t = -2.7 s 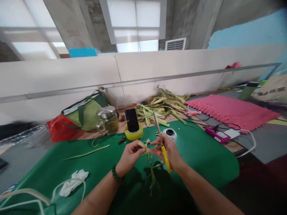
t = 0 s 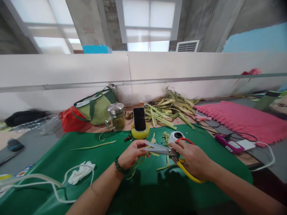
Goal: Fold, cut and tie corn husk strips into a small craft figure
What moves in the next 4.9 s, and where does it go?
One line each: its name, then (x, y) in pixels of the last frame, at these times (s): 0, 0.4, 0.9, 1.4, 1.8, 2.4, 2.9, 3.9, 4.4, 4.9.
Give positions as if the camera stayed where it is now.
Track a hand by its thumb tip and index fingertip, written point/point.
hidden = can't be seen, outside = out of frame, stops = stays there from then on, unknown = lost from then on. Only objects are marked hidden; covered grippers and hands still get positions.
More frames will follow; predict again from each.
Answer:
scissors with red and yellow handles: (176, 155) (180, 152) (170, 146) (205, 160) (179, 155) (184, 153) (183, 155) (184, 155) stops
woven corn husk figure: (145, 152) (146, 149) (152, 148) (148, 148) (147, 152) (147, 150) (147, 151) stops
left hand: (151, 151)/(150, 146) (150, 145)/(150, 143) (154, 148)/(151, 146) (151, 145)/(149, 142) (150, 149)/(151, 146) (148, 148)/(150, 145) (148, 149)/(151, 147) stops
right hand: (175, 156)/(169, 147) (176, 155)/(173, 147) (155, 155)/(159, 148) (194, 161)/(192, 145) (180, 155)/(176, 150) (182, 153)/(180, 145) (183, 154)/(179, 146) (189, 152)/(181, 144) (187, 152)/(181, 143) (191, 153)/(182, 145)

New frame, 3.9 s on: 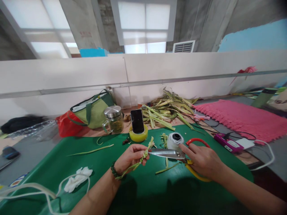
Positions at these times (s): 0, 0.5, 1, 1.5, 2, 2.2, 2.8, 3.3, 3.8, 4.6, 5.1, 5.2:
scissors with red and yellow handles: (182, 157) (184, 155) (184, 157) (181, 158) (182, 159) (187, 164) (183, 156) (183, 156) (184, 155) (181, 156) (182, 156) (182, 154)
right hand: (188, 154)/(179, 146) (186, 154)/(180, 145) (189, 155)/(180, 147) (181, 157)/(178, 147) (177, 161)/(181, 157) (180, 167)/(180, 164) (181, 157)/(182, 145) (183, 156)/(181, 146) (188, 152)/(182, 145) (187, 153)/(181, 148) (180, 156)/(180, 151) (181, 154)/(181, 147)

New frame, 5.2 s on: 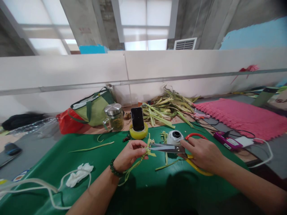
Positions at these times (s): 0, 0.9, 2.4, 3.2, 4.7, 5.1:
scissors with red and yellow handles: (182, 151) (180, 152) (182, 169) (180, 171) (183, 168) (179, 170)
left hand: (147, 150)/(147, 148) (151, 149)/(148, 148) (155, 153)/(151, 151) stops
right hand: (181, 151)/(181, 144) (181, 151)/(180, 143) (174, 174)/(178, 165) (171, 179)/(179, 174) (180, 181)/(179, 170) (171, 179)/(179, 174)

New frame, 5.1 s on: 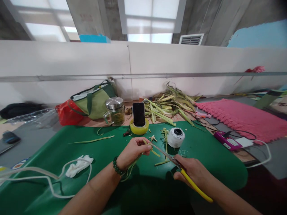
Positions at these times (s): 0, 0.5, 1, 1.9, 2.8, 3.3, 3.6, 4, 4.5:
scissors with red and yellow handles: (179, 167) (176, 156) (172, 144) (165, 148) (175, 149) (170, 156) (169, 156) (189, 166) (188, 162)
woven corn husk figure: (144, 148) (147, 146) (154, 154) (155, 157) (148, 145) (149, 146) (150, 147) (145, 140) (149, 145)
left hand: (155, 147)/(151, 147) (156, 150)/(151, 145) (159, 158)/(152, 152) (159, 160)/(159, 145) (156, 146)/(153, 146) (158, 147)/(154, 149) (158, 148)/(154, 148) (152, 142)/(149, 142) (156, 145)/(153, 146)

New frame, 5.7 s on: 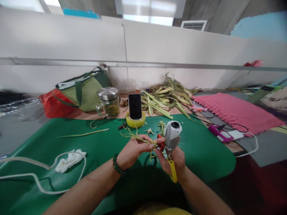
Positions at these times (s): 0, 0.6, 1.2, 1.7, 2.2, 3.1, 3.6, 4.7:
scissors with red and yellow handles: (169, 152) (184, 143) (167, 143) (206, 139) (204, 139) (202, 140) stops
woven corn husk figure: (148, 143) (148, 141) (150, 145) (145, 136) (139, 131) (146, 135) stops
left hand: (156, 145)/(152, 144) (155, 146)/(153, 142) (158, 150)/(154, 147) (151, 139)/(147, 137) (146, 132)/(143, 131) (146, 131)/(148, 132) (153, 140)/(150, 141) (151, 140)/(150, 147)
right hand: (156, 149)/(155, 140) (167, 146)/(168, 140) (155, 148)/(156, 143) (193, 137)/(197, 131) unknown

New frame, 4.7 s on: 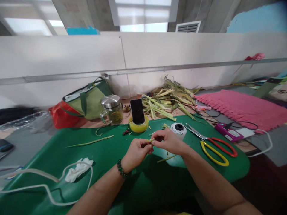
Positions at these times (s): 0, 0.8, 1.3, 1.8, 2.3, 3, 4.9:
scissors with red and yellow handles: (208, 141) (208, 141) (208, 141) (208, 141) (208, 141) (208, 141) (200, 179)
woven corn husk figure: (151, 142) (151, 141) (151, 141) (149, 140) (149, 140) (151, 142) (153, 149)
left hand: (156, 145)/(155, 152) (158, 146)/(156, 149) (158, 146)/(157, 148) (155, 141)/(155, 142) (153, 139)/(152, 139) (153, 137)/(149, 138) (158, 150)/(155, 149)
right hand: (153, 143)/(152, 144) (153, 142)/(153, 142) (152, 142)/(152, 143) (151, 135)/(153, 138) (152, 133)/(153, 137) (151, 136)/(152, 135) (212, 197)/(187, 183)

